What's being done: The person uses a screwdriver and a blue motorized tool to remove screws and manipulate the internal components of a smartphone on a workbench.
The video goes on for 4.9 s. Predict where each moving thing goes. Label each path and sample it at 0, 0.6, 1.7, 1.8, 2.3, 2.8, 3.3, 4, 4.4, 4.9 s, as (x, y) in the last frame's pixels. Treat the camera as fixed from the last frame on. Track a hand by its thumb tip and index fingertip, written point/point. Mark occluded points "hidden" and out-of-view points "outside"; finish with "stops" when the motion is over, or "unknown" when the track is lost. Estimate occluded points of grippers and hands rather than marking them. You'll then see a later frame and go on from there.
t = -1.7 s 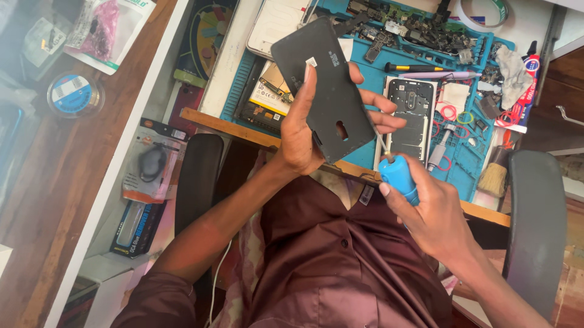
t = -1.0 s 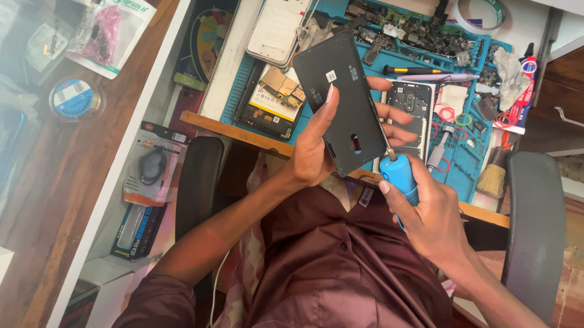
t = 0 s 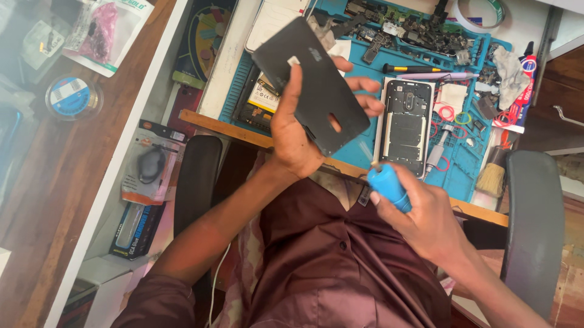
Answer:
black and blue phone back cover: (311, 85) (299, 82) (313, 93) (315, 95) (312, 92) (315, 92) (315, 90) (300, 97) (300, 106) (303, 111)
blue motorized rotary tool: (390, 188) (378, 201) (398, 188) (400, 187) (406, 184) (409, 182) (413, 195) (403, 204) (386, 207) (388, 208)
left hand: (290, 65)/(346, 72) (268, 58)/(320, 64) (325, 82)/(334, 69) (328, 84)/(336, 71) (319, 79)/(331, 64) (323, 81)/(342, 68) (307, 91)/(347, 54) (303, 97)/(332, 65) (311, 108)/(336, 74) (316, 112)/(333, 83)
right hand: (372, 196)/(378, 169) (365, 212)/(367, 182) (382, 188)/(385, 167) (383, 187)/(386, 167) (388, 183)/(391, 164) (389, 186)/(393, 160) (399, 210)/(396, 172) (388, 207)/(377, 184) (372, 208)/(363, 189) (376, 209)/(364, 191)

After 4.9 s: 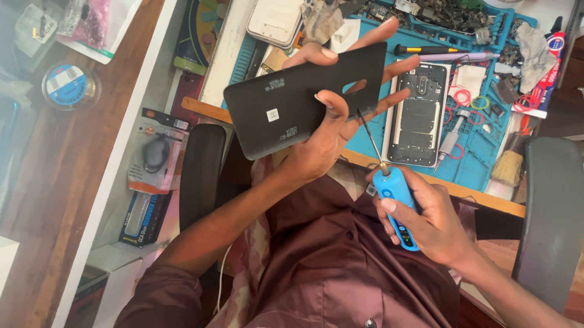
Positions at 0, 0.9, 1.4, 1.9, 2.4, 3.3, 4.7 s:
black and blue phone back cover: (307, 99) (300, 99) (301, 99) (301, 101) (298, 98) (300, 97) (297, 92)
left hand: (320, 100)/(339, 68) (318, 92)/(332, 70) (320, 91)/(336, 74) (319, 90)/(330, 70) (317, 84)/(330, 66) (320, 83)/(329, 70) (315, 75)/(329, 62)

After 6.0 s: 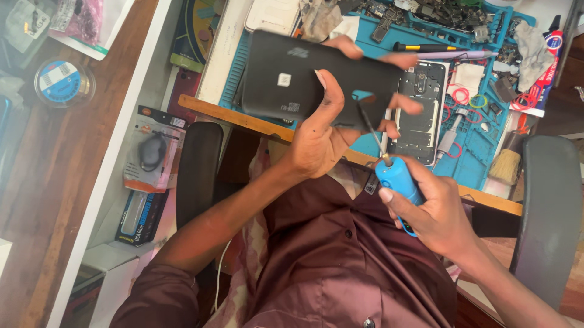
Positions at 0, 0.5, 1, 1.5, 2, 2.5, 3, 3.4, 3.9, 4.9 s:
black and blue phone back cover: (321, 80) (324, 81) (323, 81) (320, 81) (313, 80) (316, 81) (318, 83) (370, 134) (392, 182) (390, 134)
blue motorized rotary tool: (400, 188) (400, 186) (397, 188) (402, 186) (402, 185) (404, 183) (407, 182) (460, 167) (467, 143) (413, 190)
left hand: (321, 74)/(353, 64) (320, 74)/(352, 70) (317, 71)/(350, 69) (315, 71)/(349, 67) (310, 71)/(341, 57) (311, 71)/(344, 60) (319, 74)/(353, 62) (410, 194)/(401, 104) (414, 171)/(430, 118) (405, 125)/(418, 142)
right hand: (383, 193)/(382, 167) (383, 190)/(383, 167) (380, 190)/(378, 169) (386, 187)/(384, 167) (387, 184)/(388, 164) (388, 182)/(390, 162) (392, 180)/(391, 165) (436, 162)/(451, 133) (435, 137)/(451, 111) (408, 178)/(401, 154)

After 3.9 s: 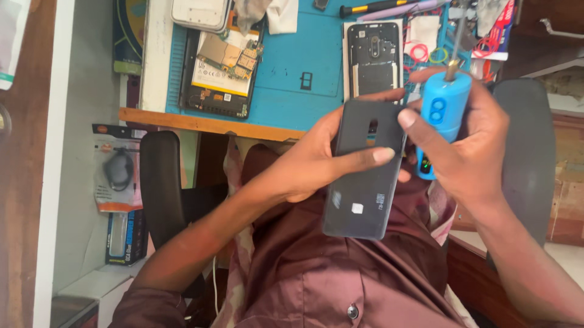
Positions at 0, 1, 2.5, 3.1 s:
black and blue phone back cover: (364, 169) (354, 120) (364, 102) (330, 194)
blue motorized rotary tool: (441, 118) (388, 175) (418, 217) (460, 278)
left hand: (385, 156)/(399, 95) (367, 109)/(385, 125) (398, 153)/(434, 77) (330, 239)/(382, 183)
right hand: (407, 115)/(421, 84) (380, 164)/(374, 137) (400, 162)/(376, 182) (401, 224)/(419, 252)

